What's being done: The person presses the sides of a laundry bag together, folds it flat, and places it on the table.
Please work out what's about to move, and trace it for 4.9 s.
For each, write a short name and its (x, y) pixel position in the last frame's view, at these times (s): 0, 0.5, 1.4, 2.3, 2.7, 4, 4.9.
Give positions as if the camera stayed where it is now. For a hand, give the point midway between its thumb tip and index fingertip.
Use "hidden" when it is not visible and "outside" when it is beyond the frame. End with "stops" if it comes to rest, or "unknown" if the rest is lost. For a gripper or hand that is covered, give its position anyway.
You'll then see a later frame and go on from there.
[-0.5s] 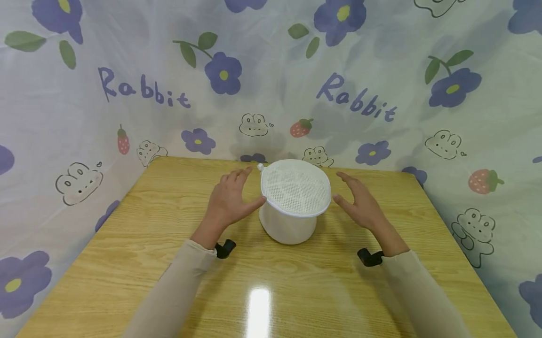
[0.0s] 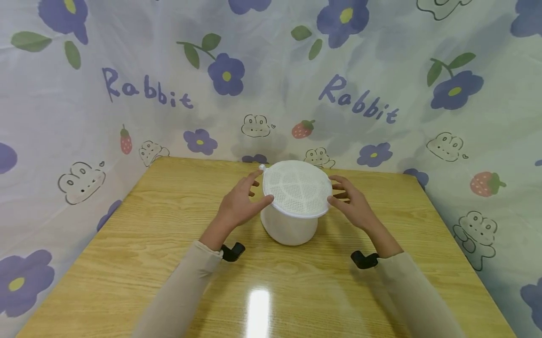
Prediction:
left hand: (259, 182) (264, 182) (264, 184) (267, 186) (267, 186) (267, 190) (269, 193)
right hand: (320, 187) (315, 187) (309, 188) (304, 188) (303, 188) (294, 191) (289, 193)

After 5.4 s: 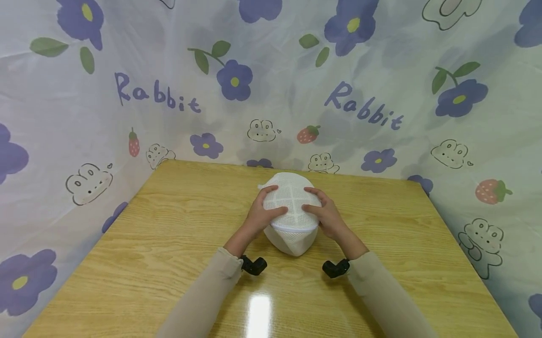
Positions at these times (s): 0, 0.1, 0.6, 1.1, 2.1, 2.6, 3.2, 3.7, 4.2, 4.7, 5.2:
white mesh laundry bag: (291, 212) (291, 212) (291, 212) (292, 213) (292, 214) (292, 218) (290, 218) stops
left hand: (273, 197) (272, 196) (265, 194) (266, 197) (277, 209) (277, 215) (277, 220) (276, 223) stops
right hand: (294, 198) (295, 197) (303, 192) (302, 195) (294, 205) (292, 211) (292, 218) (291, 221) stops

